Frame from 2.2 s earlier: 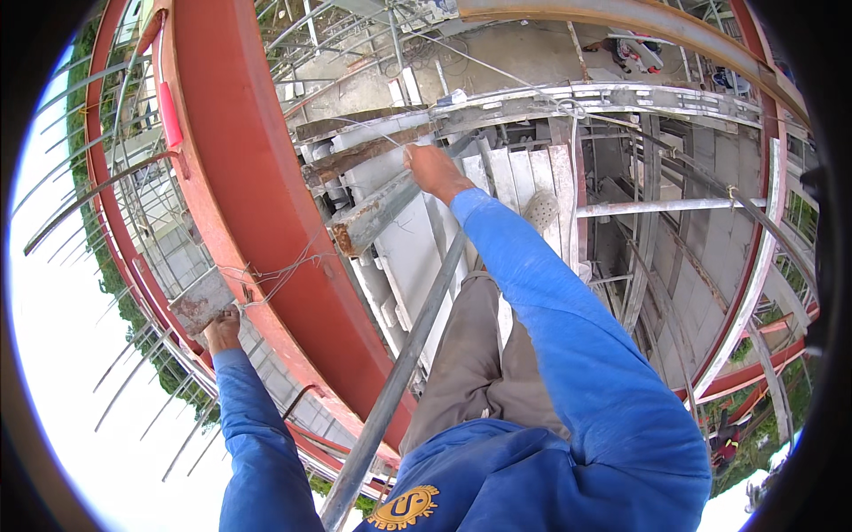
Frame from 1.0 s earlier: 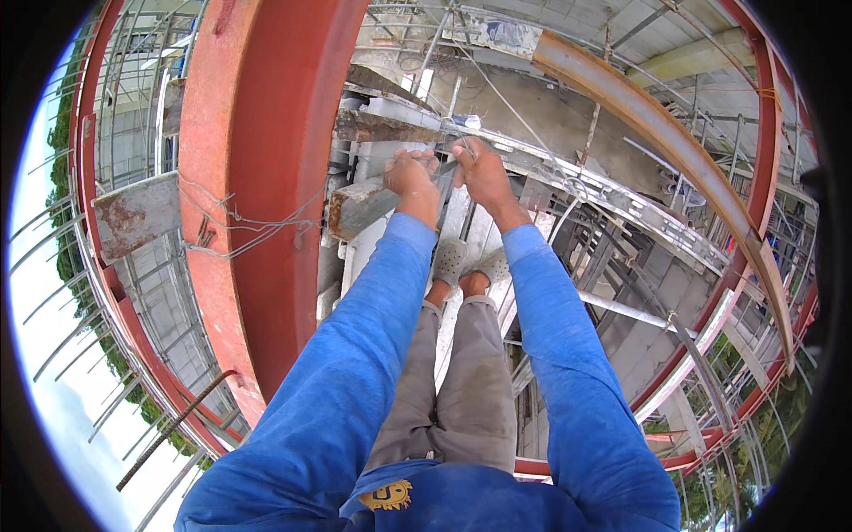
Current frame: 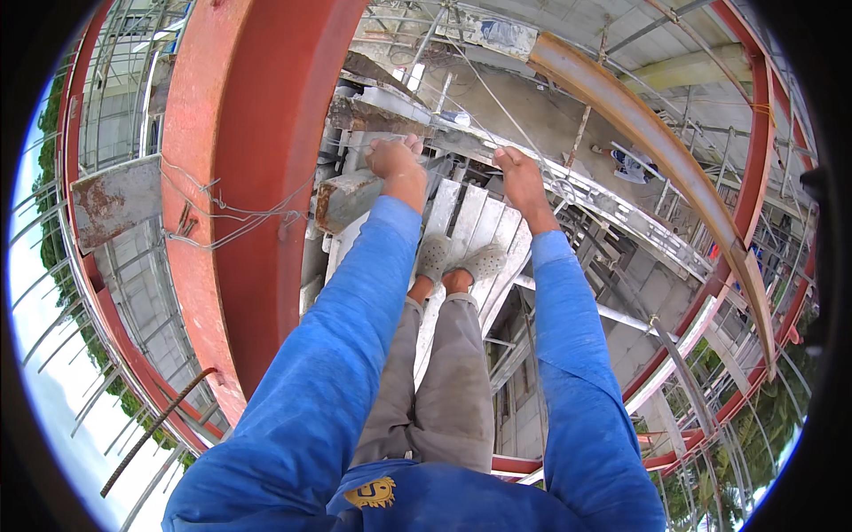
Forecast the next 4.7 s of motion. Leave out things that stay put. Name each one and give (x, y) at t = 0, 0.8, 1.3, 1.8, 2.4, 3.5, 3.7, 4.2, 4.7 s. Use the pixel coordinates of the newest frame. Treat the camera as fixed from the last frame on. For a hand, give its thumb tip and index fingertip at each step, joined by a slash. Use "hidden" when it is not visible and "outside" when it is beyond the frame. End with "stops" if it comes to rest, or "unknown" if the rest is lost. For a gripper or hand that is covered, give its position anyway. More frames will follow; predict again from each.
metal rod hook tool with loop handle: hidden hidden hidden hidden hidden hidden hidden (255, 502) (264, 480)
thin tie wire: (459, 130) (396, 137) (397, 134) (385, 136) (396, 129) hidden hidden hidden hidden
left hand: (372, 143)/(383, 139) (363, 136)/(368, 129) (381, 132)/(381, 128) (387, 125)/(391, 124) (386, 124)/(397, 125) (432, 198)/(433, 201) (466, 316)/(460, 313) (368, 435)/(370, 427) (272, 463)/(277, 462)
right hand: (496, 151)/(494, 160) (402, 222)/(396, 227) (382, 224)/(384, 219) (423, 190)/(425, 191) (446, 234)/(447, 243) (494, 349)/(485, 355) (449, 380)/(446, 385) (288, 472)/(293, 463) (319, 445)/(331, 437)

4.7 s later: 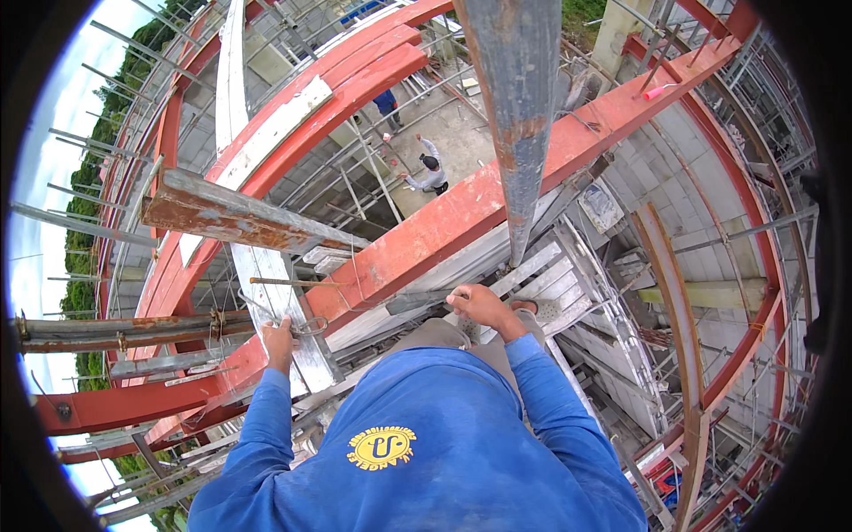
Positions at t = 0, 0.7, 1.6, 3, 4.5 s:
metal rod hook tool with loop handle: (274, 315) (277, 350) (633, 332) (618, 215) (616, 212)
left hand: (284, 316)/(282, 322) (315, 334)/(302, 325) (589, 222)/(588, 233) (586, 219)/(589, 220) (594, 203)/(595, 205)
right hand: (449, 298)/(453, 305) (368, 360)/(365, 319) (594, 361)/(591, 367) (622, 239)/(624, 239) (598, 251)/(591, 261)

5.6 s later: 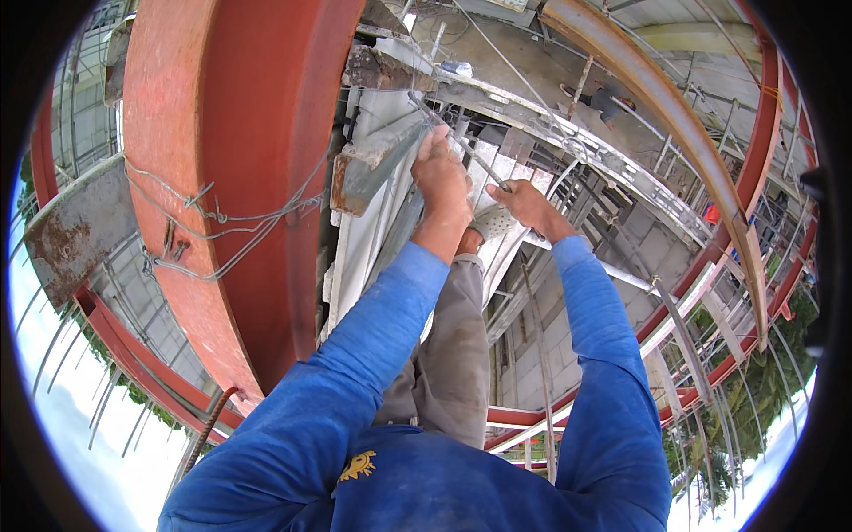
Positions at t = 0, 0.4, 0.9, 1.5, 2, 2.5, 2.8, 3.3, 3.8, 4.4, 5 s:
metal rod hook tool with loop handle: (469, 152) (449, 177) (458, 177) (479, 170) (488, 172) (470, 172) (473, 170) (466, 169) (492, 147) (476, 133) (440, 163)
thin tie wire: (413, 90) (410, 90) (410, 84) (417, 85) (429, 89) (423, 98) (435, 89) (431, 84) (425, 83) (397, 83) (396, 88)
left hand: (440, 137)/(448, 128) (434, 141)/(442, 133) (439, 141)/(449, 139) (383, 94)/(368, 92) (392, 100)/(390, 99) (335, 118)/(327, 113) (355, 115)/(343, 117) (349, 119)/(336, 118) (350, 121)/(339, 121) (358, 132)/(348, 128) (365, 131)/(351, 129)
right hand: (487, 189)/(502, 201) (468, 225)/(474, 227) (477, 226)/(487, 233) (506, 232)/(504, 212) (515, 223)/(515, 197) (504, 219)/(507, 197) (494, 220)/(499, 200) (489, 227)/(495, 212) (526, 184)/(531, 188) (511, 157)/(515, 183) (473, 228)/(476, 219)

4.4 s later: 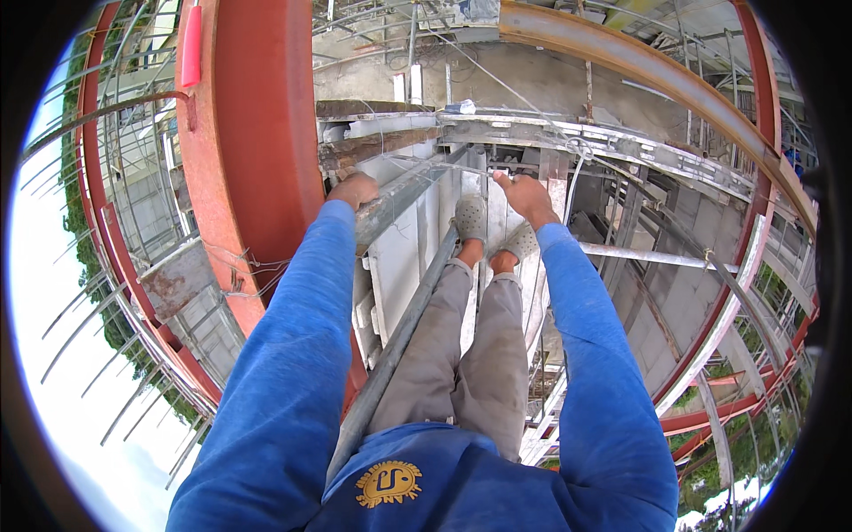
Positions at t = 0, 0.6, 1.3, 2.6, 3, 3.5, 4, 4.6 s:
metal rod hook tool with loop handle: (459, 168) (437, 202) (441, 214) (436, 216) (440, 213) (418, 247) (417, 234) (444, 209)
thin tie wire: (383, 149) (384, 153) (373, 148) (385, 152) (388, 150) (375, 150) (367, 153) (380, 150)
right hand: (491, 179)/(509, 199) (479, 249)/(482, 241) (470, 275)/(471, 269) (464, 259)/(472, 272) (471, 264)/(479, 249) (450, 285)/(429, 282) (458, 290)/(457, 266) (487, 252)/(484, 236)

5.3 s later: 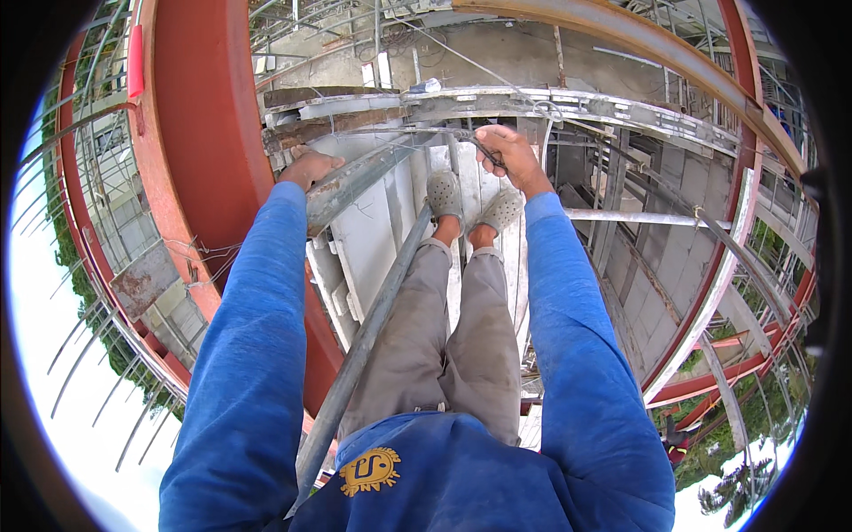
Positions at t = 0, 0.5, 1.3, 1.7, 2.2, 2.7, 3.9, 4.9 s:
metal rod hook tool with loop handle: (437, 130) (427, 144) (493, 124) (532, 162) (531, 232) (531, 247) (378, 469) (326, 491)
left hand: (339, 161)/(318, 163) (349, 143)/(327, 155) (367, 179)/(366, 151) (369, 175)/(364, 143) (426, 185)/(409, 152) (481, 313)/(467, 301) (395, 437)/(399, 426) (532, 406)/(545, 399)
right hand: (480, 133)/(474, 136) (478, 152)/(474, 163) (506, 166)/(501, 170) (549, 200)/(540, 201) (554, 267)/(543, 272) (533, 294)/(535, 302) (359, 472)/(364, 459) (310, 500)/(318, 488)

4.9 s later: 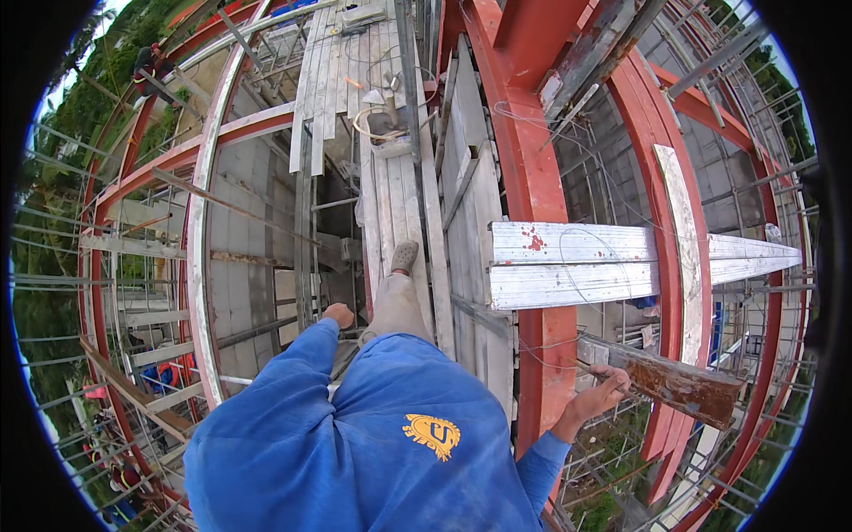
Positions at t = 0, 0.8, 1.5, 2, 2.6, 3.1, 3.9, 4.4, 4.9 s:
long grey metal channel: hidden hidden hidden hidden hidden hidden hidden (592, 413) (596, 471)
left hand: (359, 316)/(347, 316) (368, 195)/(365, 201) (359, 54)/(351, 64) (416, 205)/(419, 207) (471, 156)/(459, 165) (616, 325)/(612, 321) (584, 383)/(586, 362) (512, 370)/(512, 355) (563, 427)/(565, 419)
right hand: (627, 379)/(609, 376) (597, 285)/(604, 291) (515, 194)/(525, 198) (604, 417)/(607, 422) (584, 442)/(582, 435) (585, 462)/(582, 463) (597, 421)/(589, 423) (590, 417)/(586, 418) (583, 496)/(581, 474)

